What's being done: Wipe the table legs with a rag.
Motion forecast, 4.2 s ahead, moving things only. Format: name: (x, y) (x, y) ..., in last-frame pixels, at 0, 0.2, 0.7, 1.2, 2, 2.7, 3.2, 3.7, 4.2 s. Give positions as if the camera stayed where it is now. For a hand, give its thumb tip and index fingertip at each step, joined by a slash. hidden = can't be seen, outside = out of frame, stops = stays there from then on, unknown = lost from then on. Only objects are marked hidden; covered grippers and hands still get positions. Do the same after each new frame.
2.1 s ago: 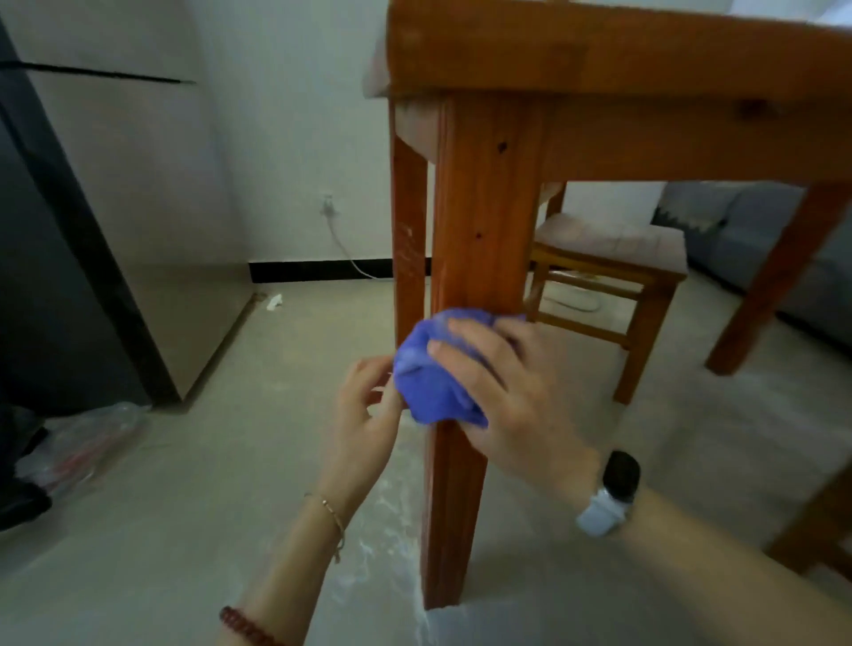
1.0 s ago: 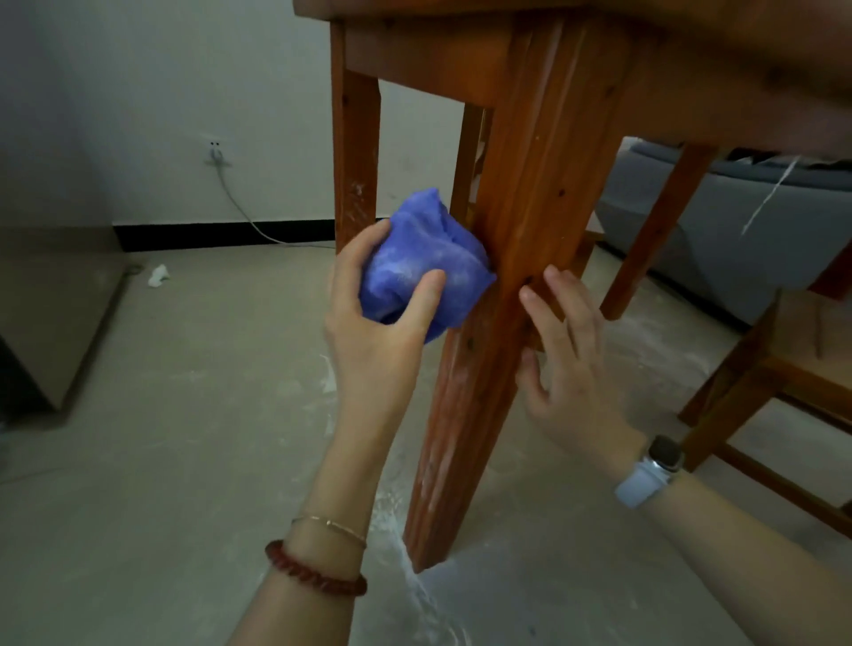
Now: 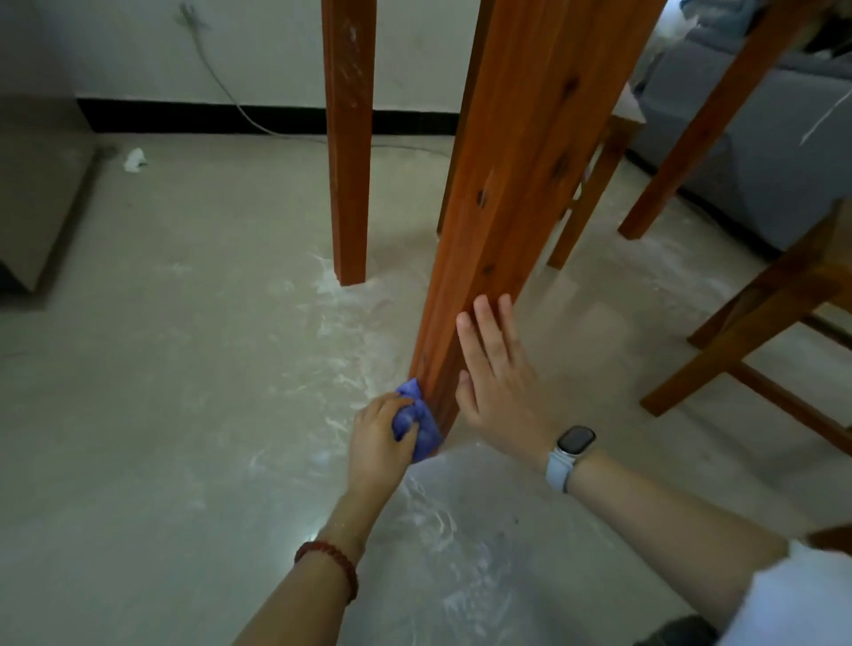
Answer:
blue-purple rag: (418, 420) (401, 386) (411, 467) (385, 451) (414, 478) (433, 508) (393, 496) (304, 464) (139, 411)
left hand: (416, 421)/(414, 406) (404, 391)/(387, 367) (400, 465)/(400, 448) (375, 449)/(380, 434) (383, 467)/(353, 433) (406, 482)/(414, 488) (355, 439)/(361, 451) (163, 430)/(236, 431) (124, 427)/(42, 362)
right hand: (465, 363)/(462, 304) (461, 393)/(452, 341) (452, 397)/(451, 352) (458, 405)/(451, 354) (441, 431)/(438, 426) (457, 427)/(455, 446) (396, 512)/(401, 397) (328, 416)/(303, 390) (169, 374)/(164, 327)

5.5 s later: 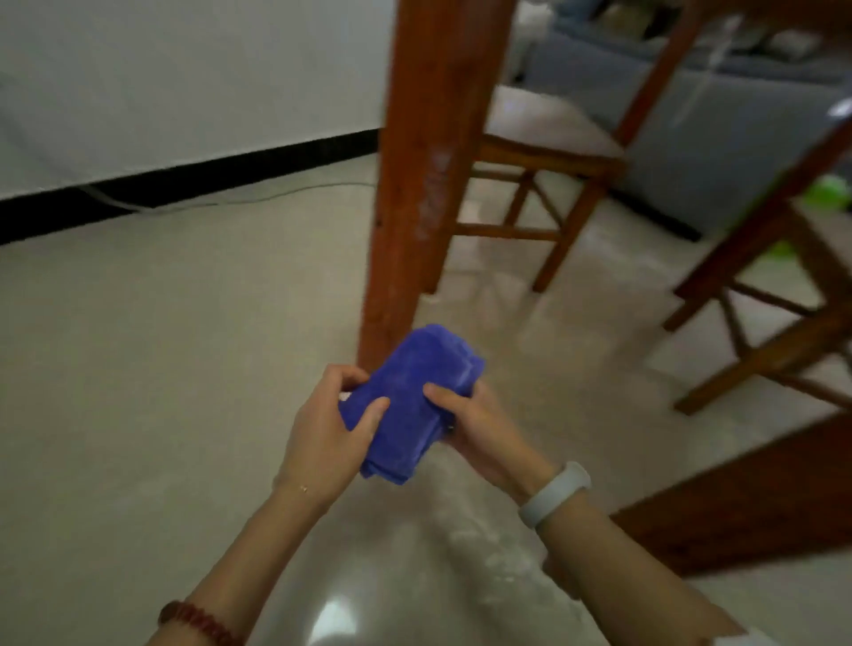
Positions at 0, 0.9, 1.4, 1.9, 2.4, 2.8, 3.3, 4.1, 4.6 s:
blue-purple rag: (413, 400) (715, 372) outside (598, 535) (554, 386) (423, 295) (522, 48) (458, 168) (389, 389)
left hand: (385, 393)/(374, 377) (695, 357)/(687, 315) outside (613, 517)/(617, 519) (556, 361)/(571, 346) (414, 281)/(416, 256) (393, 56)/outside (377, 158)/(378, 123) (361, 267)/(366, 249)
right hand: (414, 383)/(423, 357) (734, 392)/(736, 369) outside (721, 554)/(759, 495) (579, 373)/(637, 367) (433, 276)/(417, 270) (519, 49)/(575, 13) (438, 180)/(476, 146) (395, 384)/(391, 370)

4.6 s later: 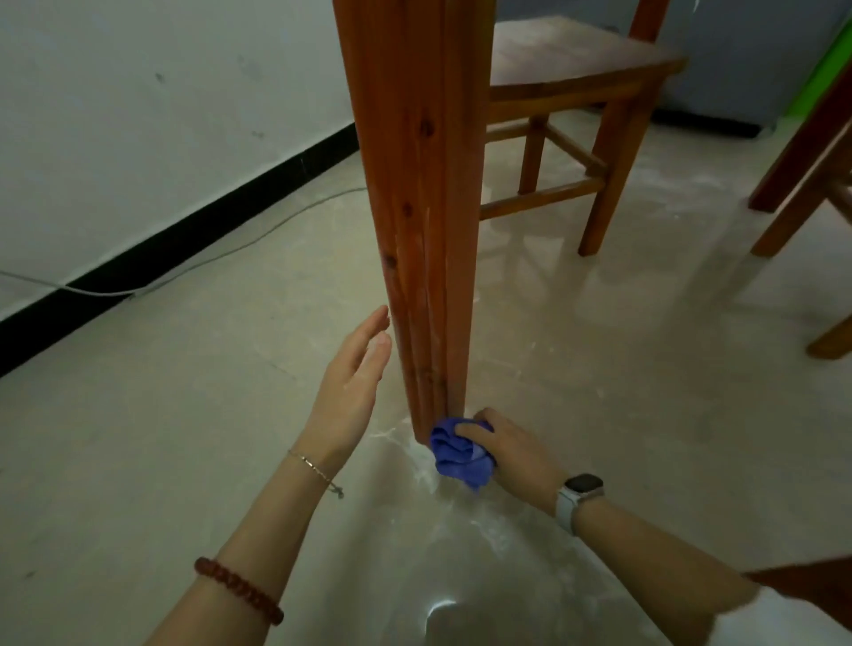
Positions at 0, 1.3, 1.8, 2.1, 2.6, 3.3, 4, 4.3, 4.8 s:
blue-purple rag: (461, 452) (445, 406) (469, 186) outside (403, 398) (410, 413) (489, 300) (468, 450) (394, 549)
left hand: (386, 326)/(385, 295) (425, 436)/(445, 381) (358, 304)/(364, 255) (300, 92)/(365, 83) (297, 279)/(338, 280) (319, 339)/(333, 326) (432, 291)/(386, 249) (429, 295)/(383, 253) (55, 550)/(79, 514)
right hand: (467, 445)/(456, 424) (446, 376)/(398, 377) (432, 214)/(484, 75) unknown

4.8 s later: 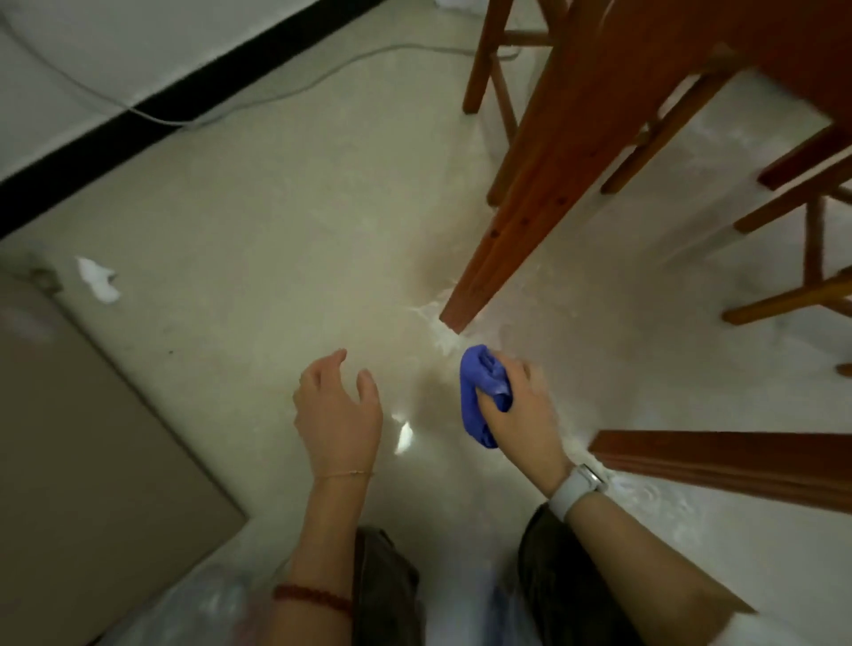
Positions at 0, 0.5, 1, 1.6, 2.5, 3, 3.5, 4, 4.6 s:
blue-purple rag: (482, 392) (472, 384) outside outside outside outside (485, 227) (540, 97) (433, 273)
left hand: (363, 369)/(344, 352) (244, 386)/(228, 340) outside outside outside (595, 32)/(636, 32) (575, 73)/(564, 104) (558, 101)/(552, 131) (484, 213)/(503, 227)
right hand: (480, 386)/(482, 359) (470, 364)/(501, 273) outside outside outside outside (458, 232)/(492, 201) (533, 112)/(555, 76) (425, 273)/(443, 271)

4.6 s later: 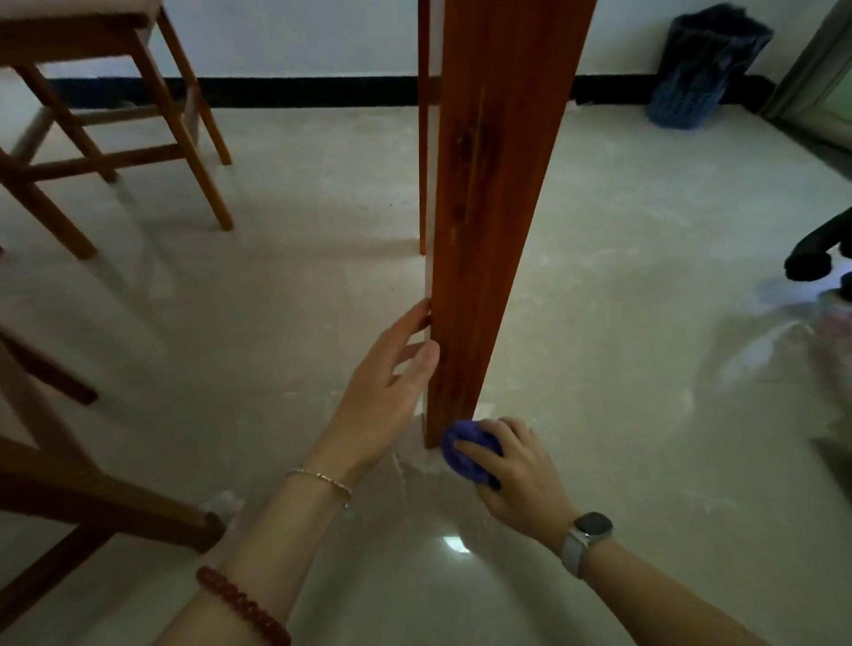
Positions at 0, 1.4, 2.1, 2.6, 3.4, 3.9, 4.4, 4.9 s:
blue-purple rag: (467, 450) (422, 393) (258, 488) hidden hidden hidden hidden hidden
left hand: (436, 330)/(437, 290) (271, 409)/(266, 392) outside unknown
right hand: (470, 470)/(459, 434) (394, 433)/(394, 415) (224, 481)/(290, 351) unknown

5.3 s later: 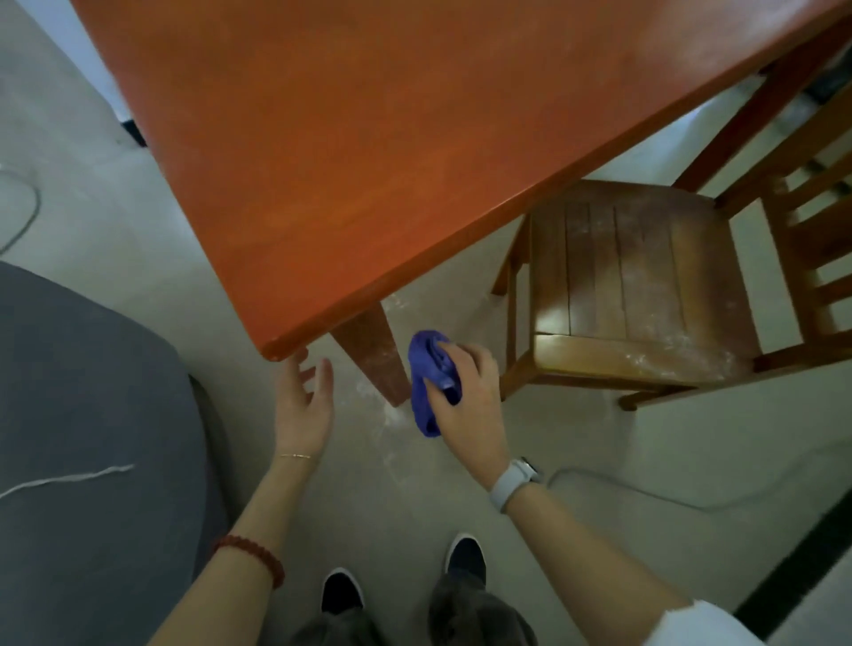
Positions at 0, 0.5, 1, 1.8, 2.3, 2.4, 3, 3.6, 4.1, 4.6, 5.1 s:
blue-purple rag: (431, 378) (381, 360) (393, 358) (358, 351) (396, 404) (398, 408) (319, 380) (362, 407) (347, 381) (372, 425) (337, 405)
left hand: (328, 351)/(303, 329) (337, 359)/(332, 331) (336, 352)/(332, 334) (320, 355)/(338, 338) (346, 373)/(355, 356) (349, 376)/(355, 358) (307, 380)/(299, 360) (339, 463)/(326, 434) (342, 412)/(335, 393) (322, 413)/(318, 399) (316, 407)/(318, 385)
right hand: (430, 376)/(436, 345) (376, 370)/(371, 359) (391, 363)/(396, 347) (350, 354)/(350, 351) (404, 420)/(387, 408) (403, 418)/(389, 404) (320, 390)/(303, 367) (363, 414)/(357, 404) (349, 392)/(335, 379) (381, 432)/(368, 421) (341, 414)/(336, 395)

